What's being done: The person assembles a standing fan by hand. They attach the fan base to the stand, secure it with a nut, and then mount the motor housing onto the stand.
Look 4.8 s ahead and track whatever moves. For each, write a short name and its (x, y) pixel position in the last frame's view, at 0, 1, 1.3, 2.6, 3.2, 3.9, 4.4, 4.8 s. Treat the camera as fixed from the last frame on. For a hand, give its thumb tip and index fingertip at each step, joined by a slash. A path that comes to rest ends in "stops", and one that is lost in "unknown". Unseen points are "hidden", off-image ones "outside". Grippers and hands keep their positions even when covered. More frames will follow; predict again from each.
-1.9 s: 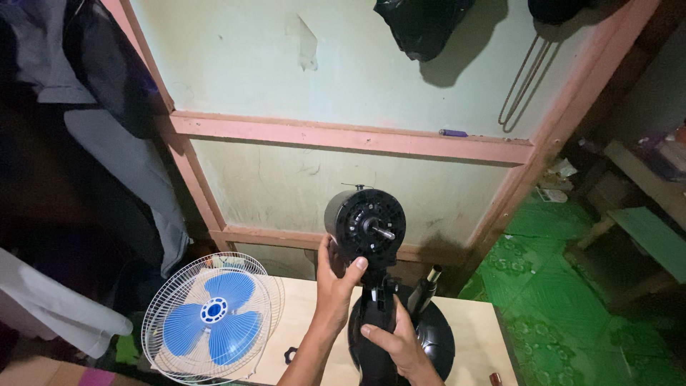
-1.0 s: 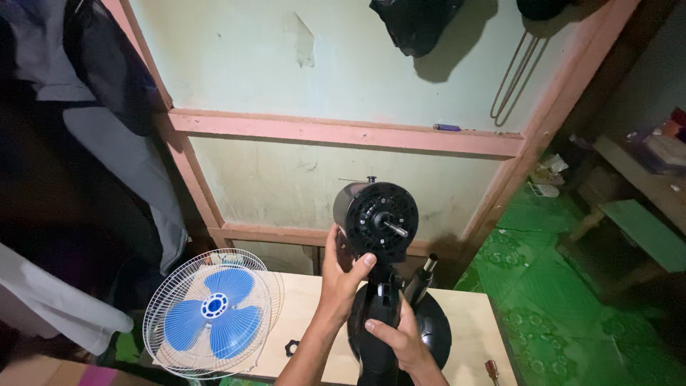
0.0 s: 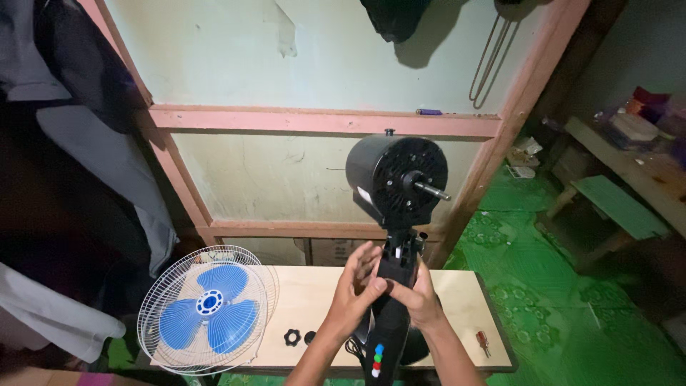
black fan motor housing with control neck: (400, 231) (432, 220) (448, 214) (502, 174) (519, 147) (490, 136) (475, 134) (467, 139)
left hand: (383, 281)/(369, 244) (437, 323)/(423, 285) (460, 313)/(440, 275) (497, 258)/(479, 229) (474, 235)/(463, 227) (441, 210)/(440, 227) (419, 206)/(426, 215) (416, 212)/(424, 225)
right hand: (384, 284)/(387, 257) (416, 271)/(415, 235) (436, 265)/(430, 227) (476, 199)/(494, 189) (492, 171)/(510, 161) (470, 155)/(519, 131) (456, 154)/(471, 146) (448, 159)/(462, 154)

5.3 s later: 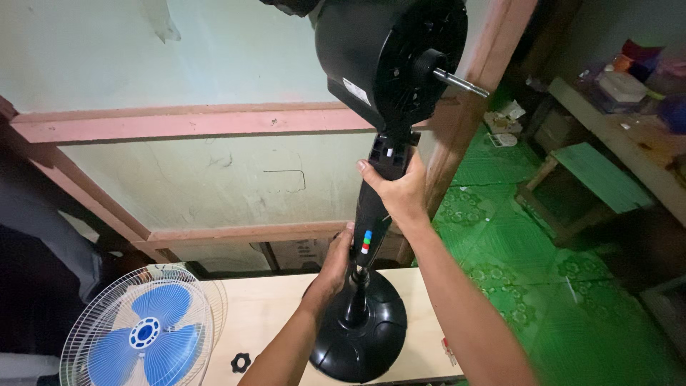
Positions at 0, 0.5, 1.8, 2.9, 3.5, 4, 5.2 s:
black fan motor housing with control neck: (396, 129) (402, 141) (377, 168) (371, 173) (369, 163) (374, 162) (374, 157)
left hand: (348, 224)/(364, 232) (350, 225)/(366, 235) (341, 237)/(360, 242) (382, 262)/(354, 230) (377, 259)/(357, 232) stops
right hand: (362, 166)/(381, 154) (365, 171)/(388, 154) (348, 195)/(363, 183) (345, 196)/(369, 190) (353, 208)/(373, 190) (358, 220)/(376, 190) (354, 225)/(381, 185)

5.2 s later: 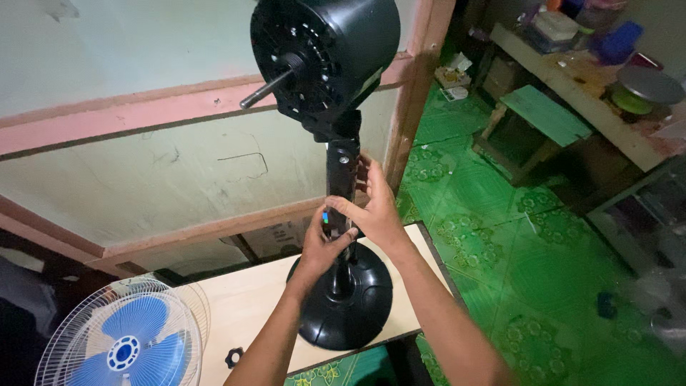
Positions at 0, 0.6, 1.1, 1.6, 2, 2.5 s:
black fan motor housing with control neck: (338, 125) (320, 133) (303, 139) (295, 141) (283, 137) (263, 130)
right hand: (329, 200)/(350, 155) (389, 200)/(387, 189) (410, 229)/(408, 226) (407, 246)/(405, 245) (412, 257)/(412, 256) (427, 290)/(431, 284)

